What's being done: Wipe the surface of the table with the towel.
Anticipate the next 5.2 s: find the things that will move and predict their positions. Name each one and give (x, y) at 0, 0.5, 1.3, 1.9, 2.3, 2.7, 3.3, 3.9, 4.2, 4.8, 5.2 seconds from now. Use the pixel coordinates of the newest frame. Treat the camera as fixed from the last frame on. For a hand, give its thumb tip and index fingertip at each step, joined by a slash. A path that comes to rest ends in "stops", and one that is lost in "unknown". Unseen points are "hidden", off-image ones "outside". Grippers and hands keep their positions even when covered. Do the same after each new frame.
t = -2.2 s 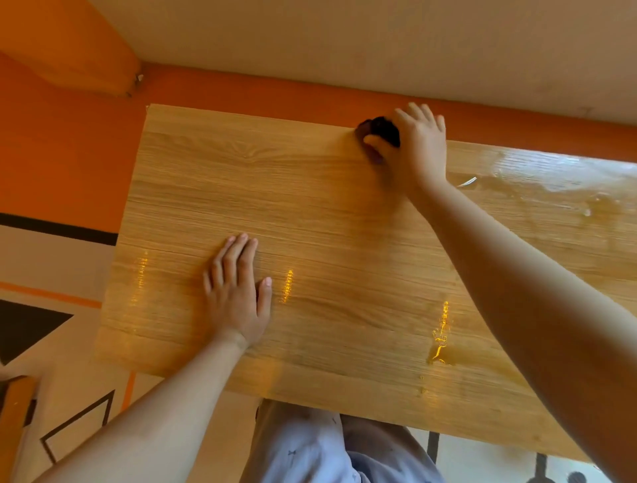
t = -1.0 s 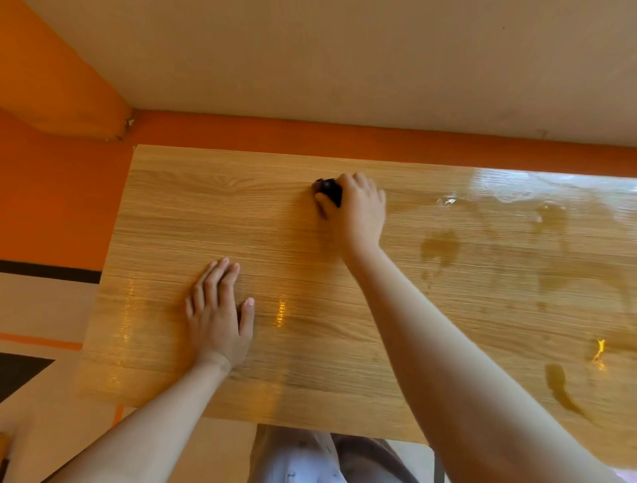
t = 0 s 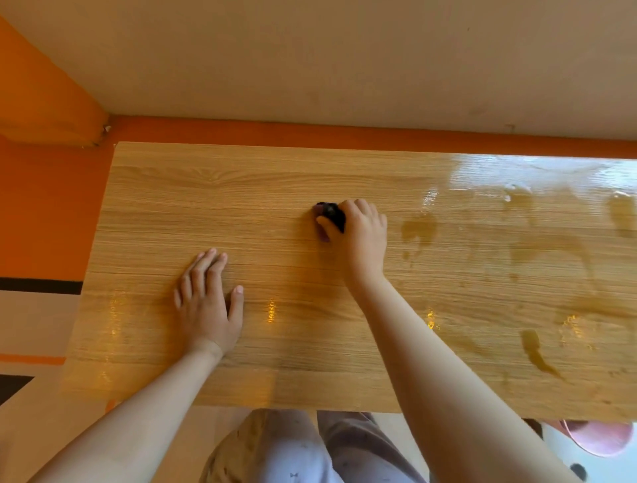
purple and black towel: (329, 216) (373, 230) (360, 278) (454, 298) (311, 337) (436, 351) (431, 388) (316, 397) (431, 404) (446, 406) (464, 278)
left hand: (238, 285)/(223, 259) (239, 286)/(224, 260) (238, 288)/(224, 261) (237, 288)/(224, 259) (238, 288)/(224, 259) (238, 288)/(223, 258) (238, 286)/(222, 258) (240, 287)/(225, 257) (237, 287)/(224, 258) (369, 294)/(359, 262) (371, 295)/(360, 259)
right hand: (324, 216)/(339, 216) (367, 233)/(382, 232) (354, 284)/(370, 281) (446, 294)/(460, 304) (303, 340)/(322, 345) (428, 344)/(441, 358) (424, 382)/(438, 394) (307, 396)/(327, 407) (424, 401)/(438, 413) (445, 416)/(453, 403) (468, 283)/(469, 269)

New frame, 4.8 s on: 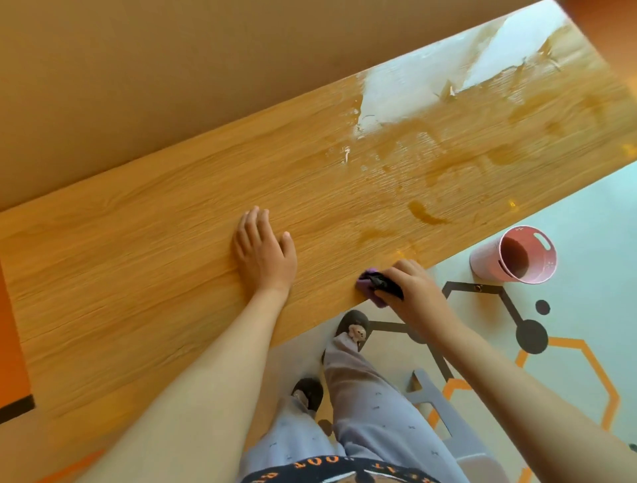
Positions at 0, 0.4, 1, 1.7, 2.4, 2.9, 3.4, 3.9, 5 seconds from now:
purple and black towel: (377, 286) (348, 187) (365, 236) (322, 155) (311, 85) (375, 195) (322, 95) (412, 264) (406, 273)
right hand: (379, 293)/(381, 281) (352, 189)/(349, 178) (369, 237)/(363, 231) (326, 157)/(320, 148) (315, 84)/(314, 73) (380, 198)/(372, 185) (326, 95)/(327, 88) (417, 267)/(405, 256) (409, 276)/(406, 264)

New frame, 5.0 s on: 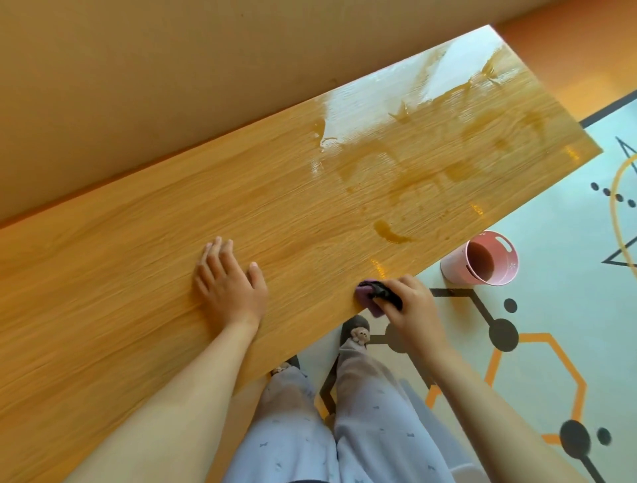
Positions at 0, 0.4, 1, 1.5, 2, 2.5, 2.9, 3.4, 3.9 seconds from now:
purple and black towel: (376, 296) (468, 230) (394, 239) (382, 240) (429, 188) (350, 219) (428, 163) (325, 197) (399, 143)
left hand: (251, 266)/(227, 245) (250, 266)/(227, 246) (251, 265)/(228, 247) (251, 264)/(228, 248) (295, 222)/(272, 208) (297, 217)/(272, 202) stops
right hand: (379, 299)/(375, 286) (469, 230)/(469, 229) (397, 242)/(398, 237) (384, 247)/(384, 237) (433, 189)/(440, 185) (352, 225)/(357, 217) (431, 168)/(437, 163) (327, 200)/(334, 193) (403, 148)/(408, 143)

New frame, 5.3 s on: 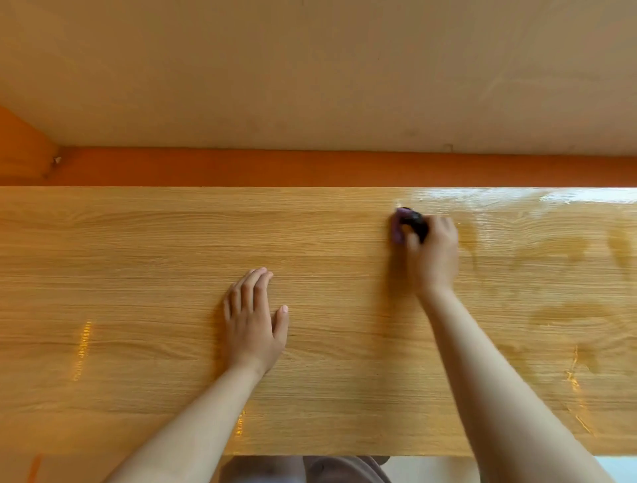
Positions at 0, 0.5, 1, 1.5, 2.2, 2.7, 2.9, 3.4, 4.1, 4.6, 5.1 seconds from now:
purple and black towel: (409, 224) (327, 220) (449, 195) (345, 196) (469, 284) (458, 291) (448, 210) (468, 413) (434, 409) outside (513, 389)
left hand: (282, 306)/(269, 277) (281, 306)/(269, 279) (283, 306)/(269, 279) (282, 307)/(269, 279) (283, 308)/(268, 280) (284, 308)/(270, 279) (284, 307)/(270, 278) (284, 309)/(268, 279) (295, 321)/(283, 292) (410, 360)/(395, 325) (414, 360)/(397, 324)
right hand: (413, 230)/(420, 228) (332, 225)/(337, 219) (453, 197)/(464, 196) (352, 197)/(357, 191) (476, 294)/(473, 273) (462, 299)/(461, 280) (458, 216)/(457, 204) (470, 427)/(472, 406) (437, 425)/(446, 423) outside (517, 400)/(519, 392)

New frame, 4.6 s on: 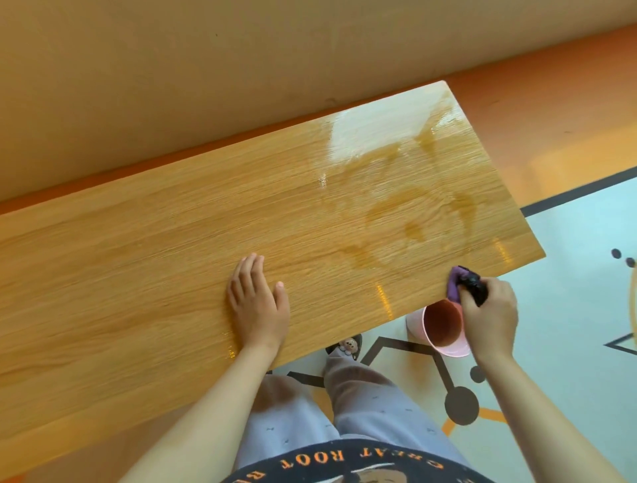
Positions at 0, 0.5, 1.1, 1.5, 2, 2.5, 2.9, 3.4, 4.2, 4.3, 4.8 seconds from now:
purple and black towel: (465, 284) (361, 275) (338, 263) (420, 230) (325, 242) (428, 189) (322, 208) (407, 162) (376, 146) (405, 142) (273, 159)
right hand: (465, 290)/(472, 292) (366, 281)/(366, 275) (337, 267)/(340, 262) (421, 237)/(427, 235) (330, 247)/(331, 240) (427, 193)/(440, 187) (324, 211)/(329, 205) (408, 164)/(418, 160) (379, 149)/(387, 147) (405, 142)/(416, 140) (279, 161)/(282, 154)

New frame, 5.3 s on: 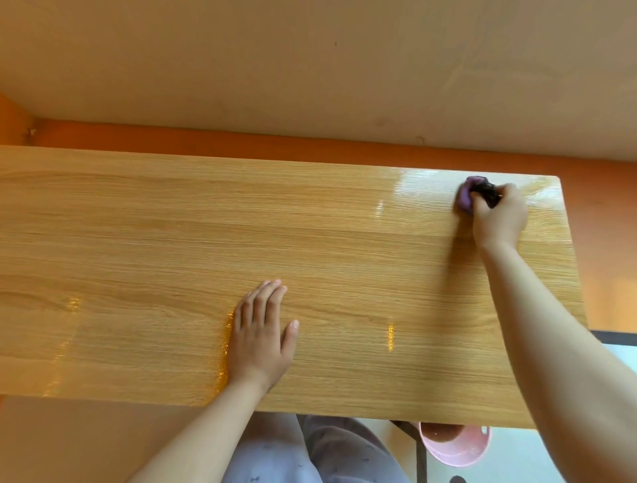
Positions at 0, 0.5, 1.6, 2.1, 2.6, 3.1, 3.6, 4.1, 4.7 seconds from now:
purple and black towel: (478, 193) (346, 172) (483, 300) (476, 314) (496, 404) (451, 395) outside (554, 378) (467, 330)
left hand: (292, 320)/(281, 289) (292, 320)/(281, 289) (292, 320)/(279, 290) (294, 320)/(281, 289) (294, 320)/(282, 290) (321, 335)/(314, 302) (403, 328)/(388, 296) stops
right hand: (478, 193)/(490, 194) (352, 172)/(356, 164) (492, 310)/(486, 288) (479, 323)/(480, 305) (499, 415)/(498, 391) (453, 404)/(460, 401) outside (552, 382)/(564, 386) (469, 336)/(474, 324)

